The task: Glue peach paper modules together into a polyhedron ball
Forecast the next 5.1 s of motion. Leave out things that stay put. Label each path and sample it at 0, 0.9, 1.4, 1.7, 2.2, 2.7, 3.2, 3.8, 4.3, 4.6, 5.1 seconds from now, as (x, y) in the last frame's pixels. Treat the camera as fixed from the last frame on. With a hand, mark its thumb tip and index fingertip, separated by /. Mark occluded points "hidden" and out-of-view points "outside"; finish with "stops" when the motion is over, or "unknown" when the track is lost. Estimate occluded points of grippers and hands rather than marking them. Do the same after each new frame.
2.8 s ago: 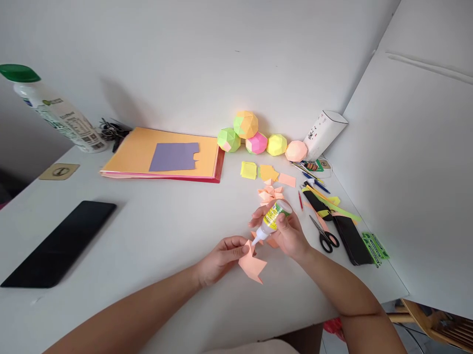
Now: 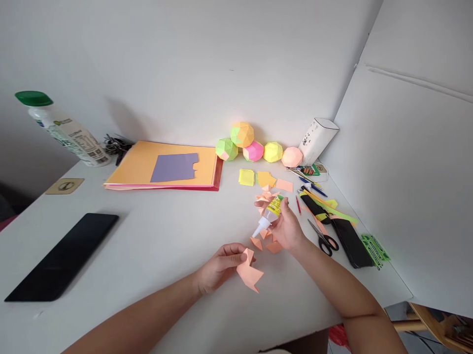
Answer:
small glue bottle with yellow-green label: (271, 213) (305, 209) (300, 216) stops
partly assembled peach paper ball: (249, 272) (249, 269) (249, 268) (248, 266) (247, 261) (240, 257) (242, 259) (250, 267) stops
folded peach paper module: (256, 243) (256, 243) (256, 243) (256, 243) (258, 247) (253, 249) (257, 249) (262, 251) (261, 255) stops
left hand: (249, 255)/(245, 264) (248, 254)/(248, 261) (247, 253)/(248, 262) (247, 251)/(248, 262) (244, 244)/(249, 251) (239, 243)/(239, 253) (241, 245)/(244, 253) (249, 255)/(250, 265) stops
right hand: (285, 195)/(270, 202) (301, 210)/(311, 214) (296, 218)/(300, 224) (256, 249)/(258, 250) (263, 251)/(256, 257) (260, 256)/(256, 246) (259, 251)/(258, 253) (262, 244)/(263, 252) (260, 245)/(263, 255) stops

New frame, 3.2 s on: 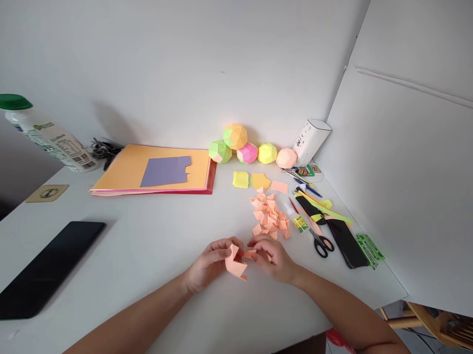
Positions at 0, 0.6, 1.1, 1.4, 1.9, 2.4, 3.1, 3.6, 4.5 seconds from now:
partly assembled peach paper ball: (235, 265) (243, 272) (244, 274) stops
folded peach paper module: (250, 254) (255, 255) (253, 260) (254, 258) (253, 260) (251, 262) (251, 263) (251, 264) hidden
left hand: (234, 250)/(237, 258) (242, 260)/(244, 270) (242, 262)/(245, 272) (243, 263)/(244, 273) (242, 263)/(244, 272) (244, 262)/(239, 275) (244, 263)/(238, 275) (246, 264)/(240, 276) (248, 266)/(244, 275)
right hand: (253, 255)/(252, 257) (256, 248)/(257, 256) (254, 249)/(257, 259) (255, 248)/(258, 258) (254, 250)/(258, 261) (252, 252)/(257, 264) (250, 253)/(256, 265) (250, 254)/(255, 266) (246, 260)/(250, 270)

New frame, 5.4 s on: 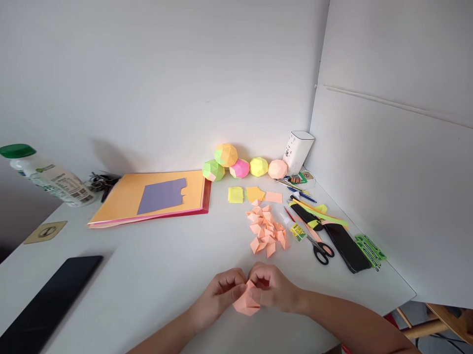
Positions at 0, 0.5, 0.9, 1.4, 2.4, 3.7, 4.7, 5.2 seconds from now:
small glue bottle with yellow-green label: (294, 228) (294, 228) (294, 228) (294, 228) (294, 228) (279, 226) (253, 243) (252, 244)
partly assembled peach paper ball: (247, 300) (249, 272) (249, 271) (248, 288) (250, 297) (242, 286) (239, 289) (240, 290)
left hand: (246, 283)/(241, 300) (228, 258)/(242, 251) (235, 268)/(242, 252) (248, 295)/(250, 286) (252, 297)/(248, 306) (243, 284)/(236, 291) (243, 280)/(239, 283) (243, 280)/(240, 283)
right hand: (250, 294)/(258, 294) (262, 260)/(264, 270) (261, 261)/(265, 270) (250, 281)/(257, 287) (248, 291)/(251, 294) (277, 230)/(280, 204) (245, 241)/(252, 228) (244, 244)/(249, 229)

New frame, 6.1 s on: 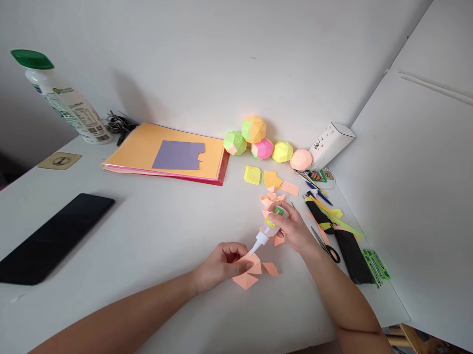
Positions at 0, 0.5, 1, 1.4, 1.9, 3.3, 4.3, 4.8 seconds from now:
small glue bottle with yellow-green label: (270, 226) (267, 227) (270, 227) (281, 223) (321, 200) (310, 216) (314, 219) (314, 219)
folded peach paper module: hidden hidden hidden hidden (282, 240) (282, 240) (275, 247) (261, 255)
left hand: (252, 262)/(247, 267) (252, 264)/(244, 270) (252, 264)/(244, 270) (253, 264)/(245, 270) (254, 264)/(246, 271) (252, 265)/(245, 271) (254, 266)/(240, 274) (255, 274)/(241, 281)
right hand: (268, 214)/(270, 213) (264, 215)/(265, 216) (265, 215)/(266, 216) (278, 208)/(278, 211) (312, 208)/(313, 196) (303, 220)/(309, 216) (277, 248)/(274, 245) (264, 251)/(261, 247)

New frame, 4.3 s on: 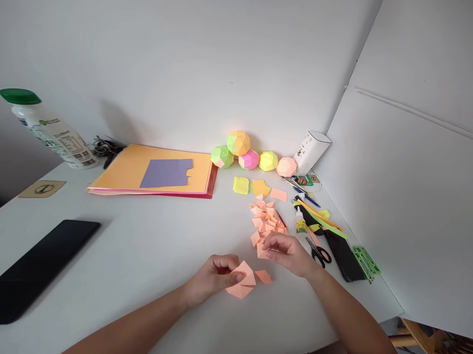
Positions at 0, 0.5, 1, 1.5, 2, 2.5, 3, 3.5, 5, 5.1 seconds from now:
folded peach paper module: (263, 252) (251, 262) stops
right hand: (266, 253)/(263, 251) (254, 258)/(252, 254) stops

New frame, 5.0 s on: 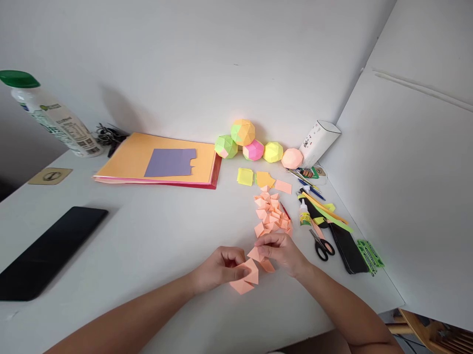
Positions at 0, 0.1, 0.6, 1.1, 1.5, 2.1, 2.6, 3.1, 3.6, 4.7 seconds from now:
partly assembled peach paper ball: (245, 276) (245, 277) (244, 277) (244, 277) (244, 276) (244, 276) (244, 276) (243, 277) (245, 276) (245, 240)
left hand: (250, 270)/(234, 275) (250, 270)/(235, 275) (249, 269)/(233, 272) (249, 269)/(232, 273) (249, 267)/(231, 271) (247, 269)/(229, 272) (248, 268)/(232, 272) (248, 269)/(232, 273) (248, 269)/(233, 274) (243, 247)/(250, 234)
right hand: (257, 249)/(255, 246) (258, 249)/(255, 245) (258, 249)/(256, 246) (254, 251)/(252, 248) (254, 253)/(252, 251) (255, 254)/(252, 252) (255, 255)/(252, 253) (254, 255)/(251, 254) (254, 255)/(251, 249) (259, 245)/(260, 244)

